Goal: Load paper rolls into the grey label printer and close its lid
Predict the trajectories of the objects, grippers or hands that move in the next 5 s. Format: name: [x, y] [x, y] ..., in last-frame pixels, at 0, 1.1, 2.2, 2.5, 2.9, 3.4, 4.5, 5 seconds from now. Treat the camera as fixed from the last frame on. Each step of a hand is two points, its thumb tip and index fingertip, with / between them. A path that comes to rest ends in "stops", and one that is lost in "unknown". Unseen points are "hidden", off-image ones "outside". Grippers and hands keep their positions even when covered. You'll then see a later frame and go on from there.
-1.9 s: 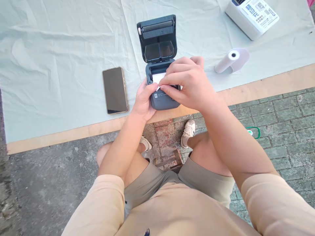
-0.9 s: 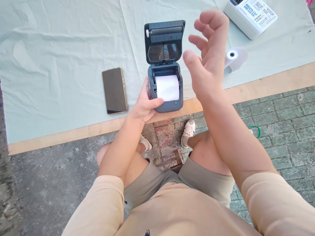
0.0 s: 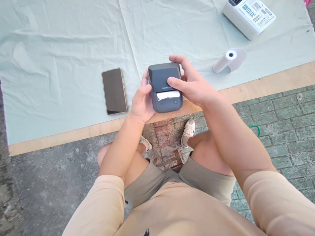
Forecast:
grey label printer: [165, 87] [165, 84] [165, 77] [165, 77] [165, 77] [166, 78] [165, 78] [169, 88]
paper roll with wide black core: [168, 96] [165, 85] [202, 63] [197, 67] [194, 72] stops
paper roll with narrow core: [225, 61] [225, 61] [225, 61] [225, 61] [225, 61] [209, 40] [166, 86] [171, 101]
left hand: [154, 84]/[157, 71] [154, 78]/[159, 78] [154, 76]/[158, 77] [154, 75]/[158, 78] [155, 77]/[159, 78] [157, 77]/[160, 77] [164, 87]/[160, 78] [168, 100]/[153, 68]
right hand: [163, 81]/[166, 63] [179, 50]/[178, 71] [184, 67]/[194, 65] [185, 75]/[191, 62] [216, 65]/[242, 43] [201, 41]/[196, 30] [171, 66]/[171, 73] [165, 82]/[165, 65]

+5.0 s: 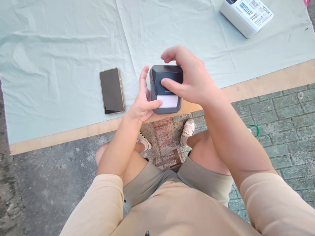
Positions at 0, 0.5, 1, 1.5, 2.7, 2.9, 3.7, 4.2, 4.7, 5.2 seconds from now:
grey label printer: [165, 88] [161, 86] [161, 82] [154, 80] [157, 73] [157, 72] [157, 72] [160, 74] [159, 74] [157, 73]
paper roll with wide black core: [189, 71] [189, 71] [189, 71] [189, 71] [189, 71] [189, 71] [190, 64] [160, 73] [157, 78] [156, 84]
paper roll with narrow core: [167, 101] [162, 99] [162, 100] [153, 93] [237, 41] [233, 49] [226, 56] stops
left hand: [164, 100]/[150, 67] [144, 78]/[157, 75] [138, 71]/[161, 75] [134, 70]/[157, 75] [137, 70]/[161, 77] [136, 71]/[161, 76] [140, 69]/[162, 77] [140, 71]/[159, 78] [141, 72]/[159, 77] [155, 84]/[159, 80]
right hand: [160, 81]/[161, 64] [154, 87]/[159, 62] [154, 80]/[160, 51] [158, 76]/[165, 61] [229, 52]/[251, 22] [219, 60]/[238, 35] [188, 74]/[195, 48] [168, 81]/[153, 74] [161, 74]/[158, 84] [159, 77]/[157, 89]

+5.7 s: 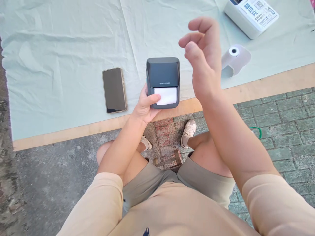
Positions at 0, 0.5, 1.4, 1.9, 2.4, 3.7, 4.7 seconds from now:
grey label printer: [163, 82] [164, 84] [169, 75] [162, 72] [162, 72] [161, 71] [159, 72]
paper roll with wide black core: [165, 96] [165, 99] [170, 85] [204, 53] [196, 54] [191, 68] [195, 66]
left hand: [164, 95]/[162, 81] [146, 74]/[163, 78] [160, 81]/[165, 80] [153, 78]/[160, 80] [154, 79]/[160, 80] [152, 79]/[159, 80] [149, 79]/[158, 79]
right hand: [186, 48]/[188, 29] [160, 86]/[167, 61] [168, 84]/[166, 78] [202, 50]/[206, 37] [188, 55]/[203, 46] [179, 72]/[182, 64] [187, 68]/[186, 59]

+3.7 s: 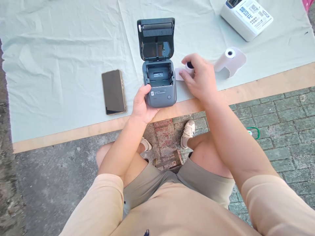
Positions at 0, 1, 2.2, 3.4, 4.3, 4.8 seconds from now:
paper roll with narrow core: [224, 60] [224, 60] [224, 60] [243, 33] [164, 76] [158, 83]
right hand: [177, 73]/[180, 65] [185, 70]/[184, 61] [179, 81]/[178, 57] [231, 51]/[244, 32] [174, 79]/[164, 79] [158, 88]/[162, 93]

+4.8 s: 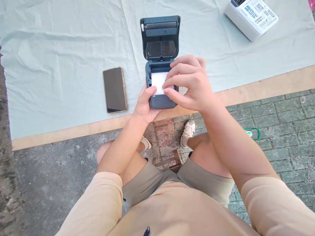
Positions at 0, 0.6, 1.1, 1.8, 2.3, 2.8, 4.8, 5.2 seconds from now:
grey label printer: [161, 73] [167, 85] [164, 86] [169, 76] [160, 73] [161, 72] [161, 74] [163, 74]
paper roll with wide black core: [194, 69] [194, 69] [194, 69] [194, 69] [194, 69] [194, 69] [173, 60] [164, 76]
paper roll with narrow core: [161, 82] [168, 98] [164, 101] [170, 85] [207, 41] [216, 62] [217, 64] [217, 64]
left hand: [157, 81]/[162, 82] [165, 98]/[162, 81] [148, 76]/[164, 79] [157, 81]/[162, 79] [145, 74]/[161, 80] [145, 72]/[161, 79] [149, 76]/[162, 81] [155, 79]/[161, 80]
right hand: [160, 87]/[164, 92] [177, 68]/[178, 50] [166, 87]/[159, 68] [175, 82]/[172, 81] [206, 53]/[209, 30] [205, 64]/[217, 53] [158, 80]/[162, 53] [162, 82]/[163, 76]

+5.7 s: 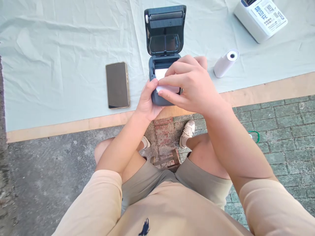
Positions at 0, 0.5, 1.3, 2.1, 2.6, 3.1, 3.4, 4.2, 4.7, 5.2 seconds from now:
grey label printer: [165, 68] [172, 70] [168, 81] [175, 73] [165, 69] [166, 69] [166, 69] [167, 68] [167, 68] [167, 70]
paper roll with wide black core: [164, 79] [173, 85] [170, 95] [178, 84] [204, 58] [198, 65] [196, 68] [198, 70] stops
paper roll with narrow core: [226, 64] [226, 64] [226, 64] [226, 64] [226, 64] [226, 64] [226, 64] [234, 57] [245, 47] hidden
left hand: [156, 72]/[165, 78] [169, 87]/[167, 79] [151, 70]/[165, 76] [165, 79]/[168, 78] [149, 70]/[165, 75] [152, 70]/[164, 76] [153, 72]/[162, 76] [156, 73]/[162, 75] stops
right hand: [152, 97]/[162, 95] [201, 48]/[216, 9] [165, 74]/[174, 53] [181, 84]/[173, 76] [202, 74]/[201, 42] unknown

